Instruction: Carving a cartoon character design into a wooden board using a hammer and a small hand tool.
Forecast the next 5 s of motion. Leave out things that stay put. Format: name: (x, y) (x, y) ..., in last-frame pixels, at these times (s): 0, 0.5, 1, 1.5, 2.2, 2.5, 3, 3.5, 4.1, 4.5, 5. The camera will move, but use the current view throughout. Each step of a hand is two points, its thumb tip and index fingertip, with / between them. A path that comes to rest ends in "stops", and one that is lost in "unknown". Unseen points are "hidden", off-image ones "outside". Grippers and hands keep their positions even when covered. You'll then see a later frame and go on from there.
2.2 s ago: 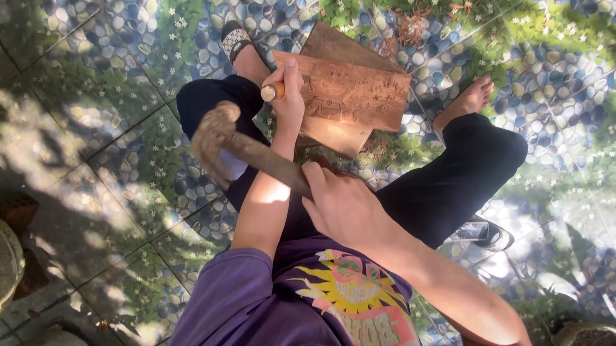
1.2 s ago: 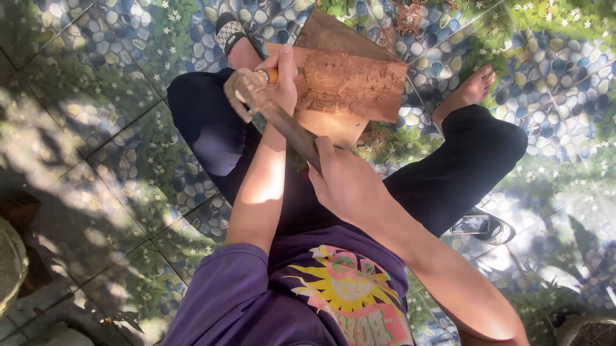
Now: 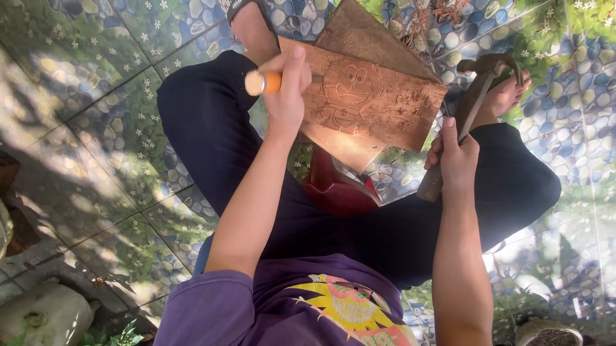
claw hammer with wooden handle: (472, 106) (469, 101) (469, 100) (468, 100) (317, 162) (284, 170) (258, 200) (245, 245) (258, 228) (285, 190) (300, 173)
chisel with orange handle: (275, 82) (252, 93) (258, 87) (267, 92) (267, 110) (273, 110) (277, 104) (277, 107) (278, 106) (279, 105) (281, 109)
left hand: (298, 49)/(291, 92) (259, 59)/(267, 100) (281, 58)/(276, 96) (296, 65)/(283, 98) (291, 81)/(292, 111) (297, 85)/(289, 115) (303, 76)/(299, 110) (304, 78)/(305, 110) (307, 77)/(303, 112) (307, 76)/(299, 112) (307, 84)/(299, 120)
right hand: (448, 116)/(439, 141) (440, 106)/(436, 136) (440, 110)/(436, 125) (440, 109)/(438, 128) (339, 201)/(349, 192) (310, 215)/(322, 200) (303, 238)/(312, 222) (303, 257)/(308, 242) (312, 251)/(322, 235) (327, 226)/(338, 211) (333, 211)/(349, 202)

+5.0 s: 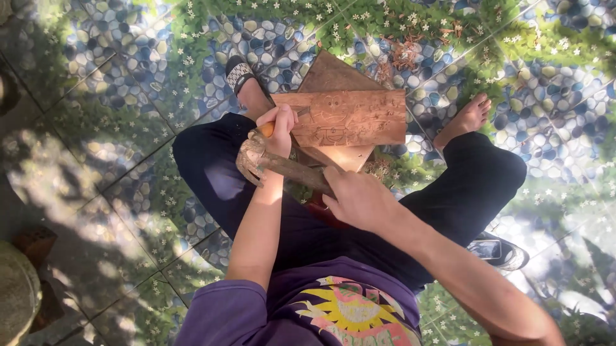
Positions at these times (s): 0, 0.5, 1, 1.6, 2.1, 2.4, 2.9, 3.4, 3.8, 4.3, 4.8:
claw hammer with wooden handle: (292, 170) (437, 111) (440, 120) (438, 118) (442, 119) (443, 120) (443, 119) (401, 182) (415, 195) (370, 181) (446, 124)
chisel with orange handle: (271, 126) (266, 104) (264, 124) (287, 144) (286, 148) (283, 148) (284, 148) (330, 144) (325, 139) (322, 135) (330, 152)
left hand: (288, 104)/(287, 132) (281, 80)/(280, 111) (264, 101)/(278, 124) (284, 128)/(304, 142) (280, 136)/(302, 146) (276, 137)/(298, 146) (277, 134)/(300, 144) (337, 117)/(338, 144) (325, 113)/(330, 140) (321, 108)/(329, 135) (345, 133)/(341, 155)
right hand: (325, 199)/(337, 189) (418, 138)/(420, 165) (420, 138)/(418, 153) (421, 136)/(412, 146) (422, 136)/(414, 146) (424, 137)/(415, 146) (423, 136)/(415, 145) (380, 208)/(380, 234) (380, 218)/(377, 250) (355, 210)/(362, 238) (423, 144)/(417, 167)

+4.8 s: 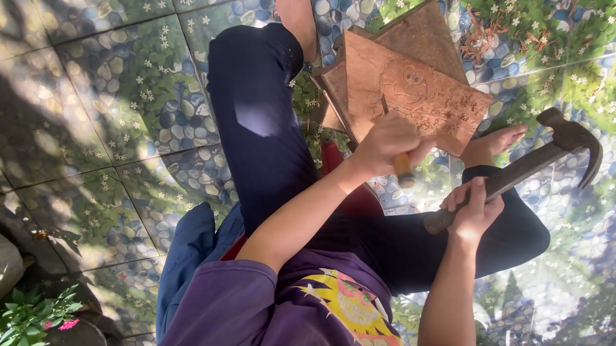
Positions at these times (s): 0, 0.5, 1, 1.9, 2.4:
claw hammer with wooden handle: (520, 170) (518, 167) (514, 165) (490, 256) (480, 250)
chisel with orange handle: (398, 152) (343, 98) (349, 99) (410, 134) (412, 129)
left hand: (428, 141)/(407, 160) (374, 74)/(353, 109) (383, 80)/(356, 110) (429, 142)/(401, 141) (427, 140)/(401, 142)
right hand: (481, 177)/(462, 197) (482, 174)/(471, 180) (478, 172)/(467, 178) (426, 227)/(411, 243) (418, 237)/(406, 263)

